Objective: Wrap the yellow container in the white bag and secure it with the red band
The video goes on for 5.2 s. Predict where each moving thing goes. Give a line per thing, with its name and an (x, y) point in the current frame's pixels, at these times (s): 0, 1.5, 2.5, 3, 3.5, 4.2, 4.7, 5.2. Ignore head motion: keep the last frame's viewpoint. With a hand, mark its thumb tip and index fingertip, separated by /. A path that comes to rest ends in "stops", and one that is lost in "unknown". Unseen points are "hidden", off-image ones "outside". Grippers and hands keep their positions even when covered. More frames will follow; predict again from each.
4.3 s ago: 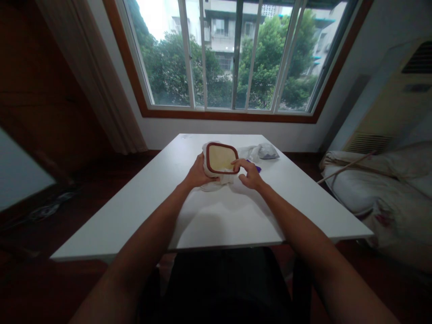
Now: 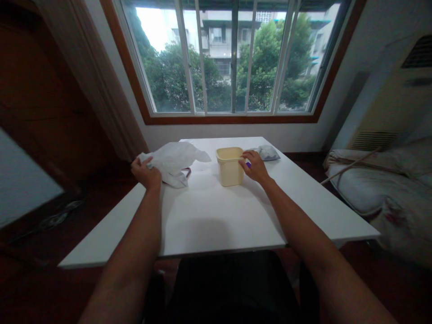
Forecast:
white plastic bag: (174, 161) (166, 167) stops
white plastic bag: (265, 153) (265, 153) (251, 144) (217, 135) (219, 140) (222, 151) (221, 155) (224, 155)
left hand: (152, 168)/(151, 159) (220, 170)/(217, 155) (220, 166)/(220, 160) (219, 165)/(220, 158) (224, 146)/(222, 145) (213, 142)/(215, 141) (222, 144)/(223, 142) (218, 149)/(219, 147)

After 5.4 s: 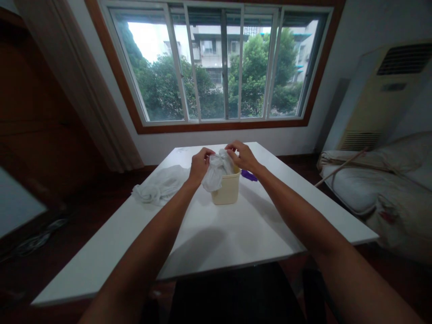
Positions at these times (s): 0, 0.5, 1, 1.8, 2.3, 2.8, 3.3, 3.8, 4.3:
left hand: (211, 158)/(214, 156) (212, 158)/(213, 156) (217, 150)/(221, 151) (212, 156)/(214, 157) (216, 150)/(219, 150) (212, 156)/(218, 158) (209, 152)/(209, 154) (207, 155)/(208, 156) (221, 161)/(223, 160)
right hand: (228, 152)/(226, 152) (226, 160)/(225, 161) (225, 157)/(227, 158) (228, 158)/(229, 159) (231, 157)/(231, 159) (231, 156)/(229, 159) (230, 158)/(228, 156) (231, 162)/(228, 163) (233, 160)/(228, 162)

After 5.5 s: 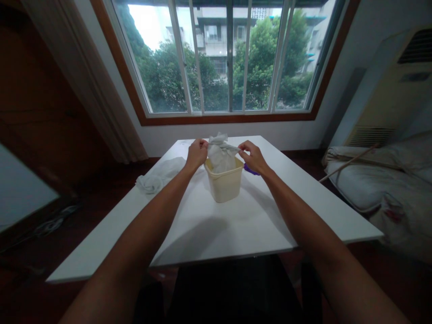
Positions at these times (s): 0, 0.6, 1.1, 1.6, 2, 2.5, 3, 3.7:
white plastic bag: (221, 152) (226, 147) (224, 161) (226, 158) (226, 162) (225, 172) (226, 177) (230, 184)
left hand: (206, 144)/(208, 145) (193, 151)/(195, 147) (218, 151)/(216, 150) (221, 142)/(221, 143) (214, 178)/(210, 181) (210, 191)/(199, 198) (208, 158)/(207, 157) (207, 165)/(200, 154)
right hand: (237, 150)/(237, 151) (254, 145)/(255, 144) (236, 150)/(236, 145) (232, 148)/(236, 153) (256, 161)/(258, 157) (257, 172)/(251, 165) (245, 172)/(242, 171) (243, 153)/(235, 147)

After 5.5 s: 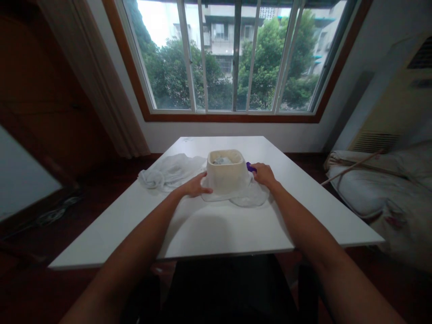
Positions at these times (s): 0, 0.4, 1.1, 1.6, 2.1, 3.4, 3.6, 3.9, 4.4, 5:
red band: hidden hidden (168, 175) (155, 164) (216, 146) (226, 154) (225, 154) (225, 156) (225, 157) (229, 157)
white plastic bag: (169, 173) (172, 171) (192, 165) stops
left hand: (212, 188)/(211, 174) (171, 177)/(162, 178) (195, 166)/(196, 167) (164, 163)/(162, 169) (218, 158)/(220, 157) (212, 155)/(213, 148) (213, 155)/(214, 150) (217, 161)/(215, 154) (219, 164)/(215, 158) (226, 180)/(211, 152)
right hand: (254, 172)/(251, 166) (255, 170)/(253, 168) (253, 173)/(252, 171) (254, 169)/(252, 168) (236, 159)/(236, 147) (237, 159)/(235, 153) (239, 158)/(234, 151) (237, 163)/(235, 155) (237, 167)/(236, 159) (248, 156)/(241, 158)

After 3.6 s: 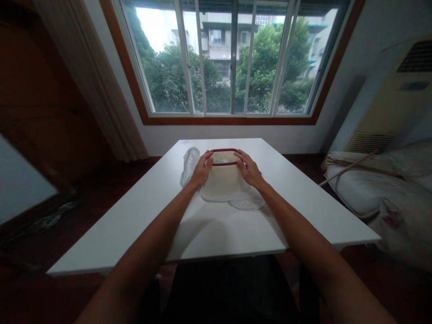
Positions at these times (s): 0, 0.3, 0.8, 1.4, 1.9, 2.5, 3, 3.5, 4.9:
yellow plastic container: (224, 172) (224, 172) (224, 172) (228, 174) (166, 139) (153, 164) (167, 159) stops
red band: (224, 157) (224, 159) (224, 160) (228, 160) (159, 125) (150, 152) (166, 148) stops
white plastic bag: (190, 167) (190, 167) (190, 167) (190, 167) (190, 167) (190, 167) (190, 167) (190, 167) (195, 158)
white plastic bag: (228, 184) (228, 184) (228, 184) (231, 187) (198, 149) (178, 167) (185, 165) (176, 167) (176, 167)
small purple cloth: (248, 167) (248, 167) (248, 167) (248, 167) (248, 167) (248, 167) (250, 168) (218, 176) (151, 191)
left hand: (212, 158)/(213, 153) (217, 164)/(214, 157) (218, 166)/(214, 161) (225, 183)/(210, 155) (178, 151)/(150, 136) (166, 166)/(130, 164) (179, 161)/(149, 157) (218, 176)/(217, 167) (198, 168)/(196, 168)
right hand: (237, 161)/(233, 153) (236, 165)/(234, 158) (236, 169)/(235, 162) (247, 159)/(239, 161) unknown

